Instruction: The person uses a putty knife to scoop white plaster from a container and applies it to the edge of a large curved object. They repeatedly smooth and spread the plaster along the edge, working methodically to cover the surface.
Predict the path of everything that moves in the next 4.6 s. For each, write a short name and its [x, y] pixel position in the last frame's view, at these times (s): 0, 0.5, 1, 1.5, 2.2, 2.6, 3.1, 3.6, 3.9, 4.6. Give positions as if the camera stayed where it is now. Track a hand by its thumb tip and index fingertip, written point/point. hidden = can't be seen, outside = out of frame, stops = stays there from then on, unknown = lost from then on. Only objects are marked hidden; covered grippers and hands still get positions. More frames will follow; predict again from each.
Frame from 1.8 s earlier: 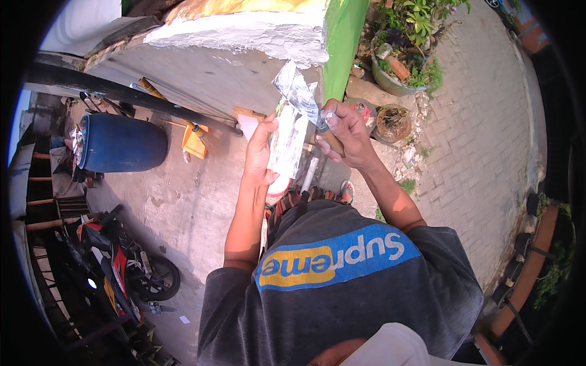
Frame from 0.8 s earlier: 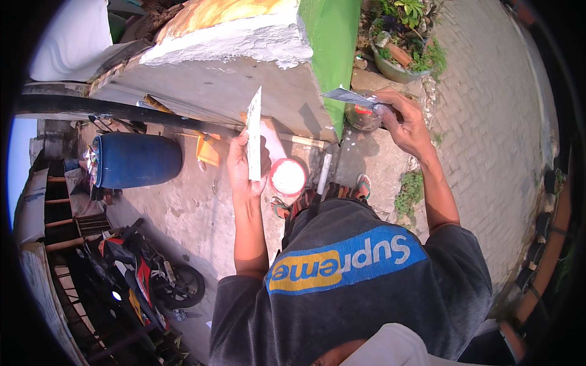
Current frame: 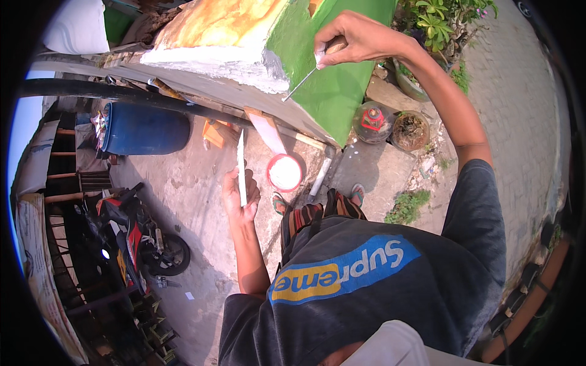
putty knife with wooden handle: [314, 70] [308, 60] [296, 48] [288, 17] [303, 59] [291, 37] outside [296, 152] [348, 96] [342, 50]
plaster-smeared rectangular palette: [242, 167] [251, 158] [255, 159] [257, 158] [259, 160] [257, 158] [261, 150] [250, 164] [229, 161] [252, 145]
left hand: [234, 168]/[242, 165] [240, 156]/[250, 162] [244, 155]/[252, 153] [248, 153]/[255, 149] [251, 156]/[257, 153] [247, 156]/[255, 153] [247, 152]/[256, 154] [237, 161]/[247, 152] [217, 159]/[228, 153] [235, 143]/[250, 130]
right hand: [326, 63]/[326, 55] [325, 43]/[323, 45] [316, 28]/[307, 30] [318, 3]/[313, 2] [314, 44]/[314, 40] [311, 16]/[302, 15] outside [307, 150]/[312, 149] [352, 114]/[357, 89] [359, 80]/[358, 48]

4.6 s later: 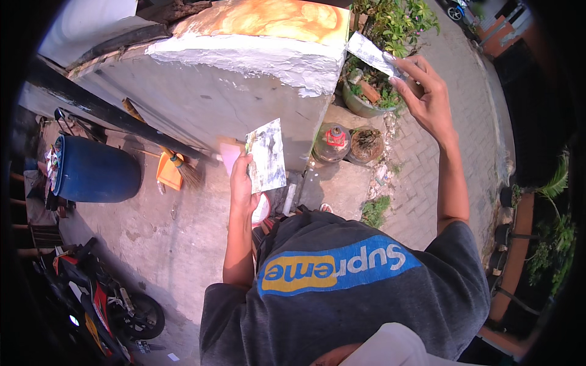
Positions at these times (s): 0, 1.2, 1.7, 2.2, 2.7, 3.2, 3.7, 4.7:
putty knife with wooden handle: [385, 63] [374, 50] [357, 101] [264, 164] [165, 188] [138, 189] [164, 198] [299, 153]
plaster-smeared rectangular palette: [266, 156] [264, 167] [278, 160] [194, 159] [134, 166] [121, 177] [144, 171] [191, 136]
left hand: [249, 155]/[260, 142] [249, 169]/[256, 153] [254, 161]/[257, 148] [188, 178]/[179, 164] [131, 186]/[129, 167] [118, 192]/[115, 172] [138, 187]/[136, 167] [174, 135]/[188, 119]
right hand: [397, 83]/[395, 63] [392, 60]/[385, 43] [378, 105]/[366, 84] [283, 175]/[273, 159] [174, 208]/[169, 190] [144, 206]/[144, 187] [171, 221]/[175, 204] [270, 168]/[300, 159]

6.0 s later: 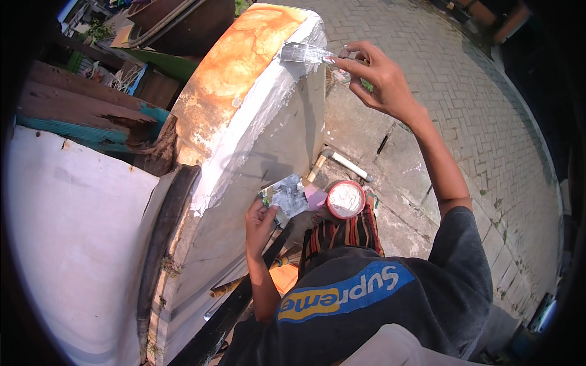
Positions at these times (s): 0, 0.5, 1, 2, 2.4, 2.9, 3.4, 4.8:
putty knife with wooden handle: [317, 56] [323, 42] [316, 47] [321, 42] [358, 136] [380, 196] [375, 197] [374, 203]
plaster-smeared rectangular palette: [285, 199] [290, 200] [294, 200] [299, 198] [305, 207] [319, 212] [323, 213] [325, 218]
left hand: [276, 207]/[276, 198] [281, 206]/[282, 197] [286, 206]/[287, 196] [289, 203]/[289, 192] [292, 200]/[300, 184] [314, 195]/[325, 187] [318, 196]/[331, 187] [322, 203]/[337, 200]
right hand: [355, 79]/[333, 61] [359, 67]/[337, 49] [357, 66]/[335, 51] [355, 58]/[337, 42] [386, 133]/[371, 123] [398, 181]/[385, 183] [389, 185]/[380, 189] [384, 192]/[378, 193]

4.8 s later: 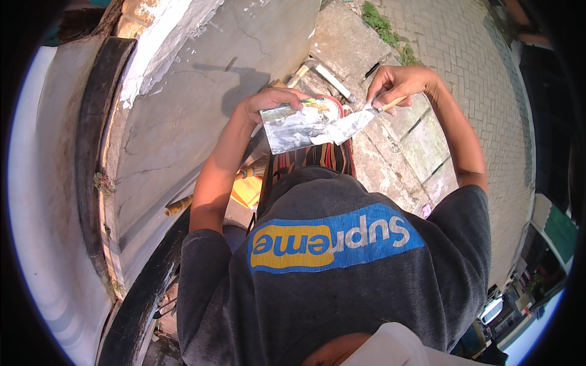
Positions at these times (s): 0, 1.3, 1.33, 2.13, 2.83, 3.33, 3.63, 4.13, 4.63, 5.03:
putty knife with wooden handle: [363, 118] [329, 130] [329, 129] [342, 57] outside outside outside outside outside outside
plaster-smeared rectangular palette: [299, 124] [297, 129] [296, 129] [287, 112] [289, 121] [291, 122] [294, 123] [295, 123] [298, 126] [301, 125]
left hand: [298, 106]/[317, 107] [297, 112]/[310, 112] [297, 112]/[309, 111] [280, 97]/[290, 96] [279, 109]/[291, 108] [282, 110]/[294, 108] [284, 110]/[296, 110] [286, 110]/[298, 108] [291, 112]/[301, 113] [293, 111]/[303, 113]
right hand: [378, 108]/[369, 108] [345, 119]/[333, 118] [344, 118]/[332, 118] [362, 63]/[345, 53] outside outside outside outside outside outside

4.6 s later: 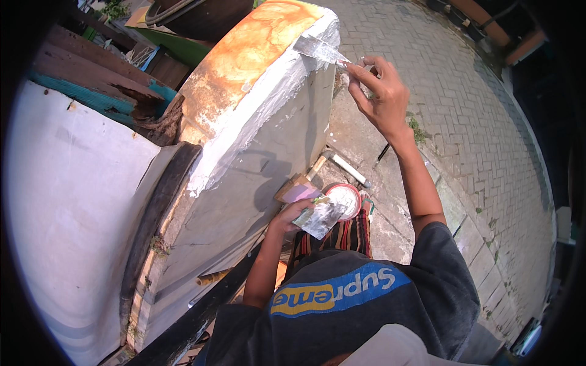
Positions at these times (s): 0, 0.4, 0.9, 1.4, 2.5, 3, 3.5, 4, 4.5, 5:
putty knife with wooden handle: [331, 56] [338, 48] [330, 73] [355, 134] [359, 154] [364, 167] [382, 161] [404, 180] [391, 203] [360, 206]
plaster-smeared rectangular palette: [320, 216] [321, 215] [315, 194] [321, 160] [331, 166] [335, 167] [338, 167] [333, 191] [333, 210] [328, 207]
left hand: [313, 204]/[322, 204] [315, 204]/[323, 204] [303, 182]/[312, 178] [307, 152]/[319, 151] [322, 158]/[333, 162] [323, 157]/[331, 163] [325, 161]/[339, 157] [324, 173]/[334, 163] [335, 192]/[346, 186] [333, 190]/[342, 193]
right hand: [356, 81]/[349, 66] [359, 76]/[354, 60] [355, 102]/[349, 81] [371, 155]/[362, 139] [368, 175]/[362, 158] [374, 185]/[369, 171] [395, 177]/[382, 166] [417, 180]/[409, 173] [407, 194]/[397, 188] [374, 199]/[359, 194]

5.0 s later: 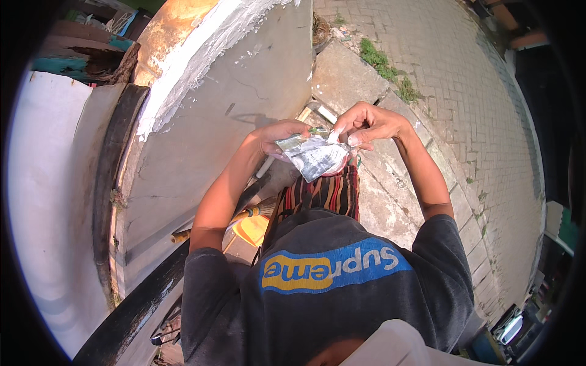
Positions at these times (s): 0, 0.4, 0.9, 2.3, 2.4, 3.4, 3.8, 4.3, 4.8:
putty knife with wooden handle: [333, 151] outside outside outside outside outside outside outside outside
plaster-smeared rectangular palette: [302, 154] [298, 161] [295, 164] [297, 165] [298, 165] [303, 166] stops
left hand: [307, 135]/[318, 140] [289, 150]/[300, 152] [285, 154]/[297, 154] [286, 158]/[299, 158] [289, 155]/[299, 157] [291, 158]/[302, 160] stops
right hand: [349, 143]/[332, 136] [358, 5]/outside outside outside outside outside outside outside outside

